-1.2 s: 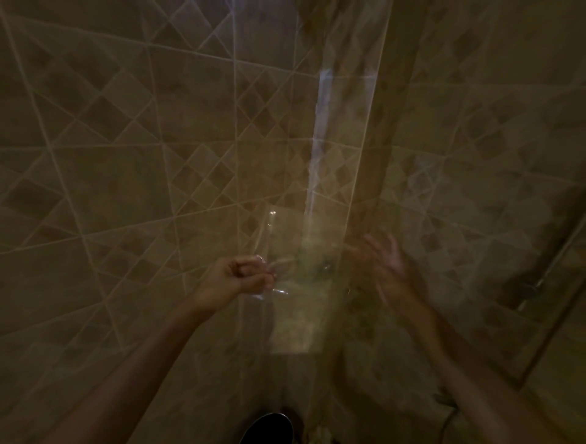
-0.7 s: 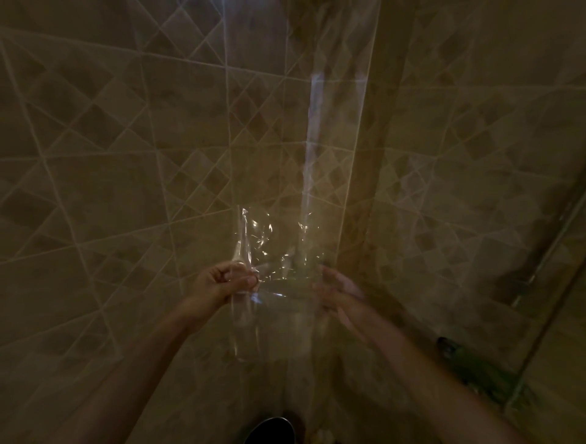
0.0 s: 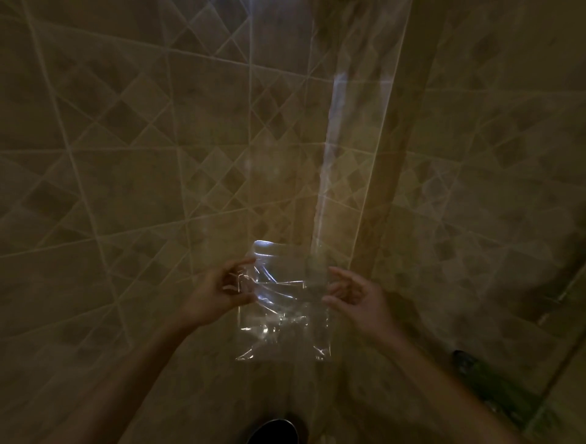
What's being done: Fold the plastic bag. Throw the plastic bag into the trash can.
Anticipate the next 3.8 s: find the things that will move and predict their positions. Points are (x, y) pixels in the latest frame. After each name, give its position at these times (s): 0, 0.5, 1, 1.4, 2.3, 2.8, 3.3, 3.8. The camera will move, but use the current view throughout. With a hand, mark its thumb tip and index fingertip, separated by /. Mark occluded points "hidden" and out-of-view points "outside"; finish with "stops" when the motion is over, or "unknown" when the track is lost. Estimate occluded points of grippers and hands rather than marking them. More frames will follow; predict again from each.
clear plastic bag: (287, 300) (294, 300) (303, 302) (310, 312) (290, 321) (274, 413) outside outside
left hand: (253, 300)/(255, 262) (259, 293)/(266, 271) (267, 296)/(273, 278) (267, 277)/(271, 276) (253, 357)/(256, 348) outside outside outside
right hand: (324, 305)/(329, 271) (333, 307)/(331, 281) (343, 310)/(343, 293) (349, 302)/(350, 297) (298, 355)/(303, 351) outside outside outside

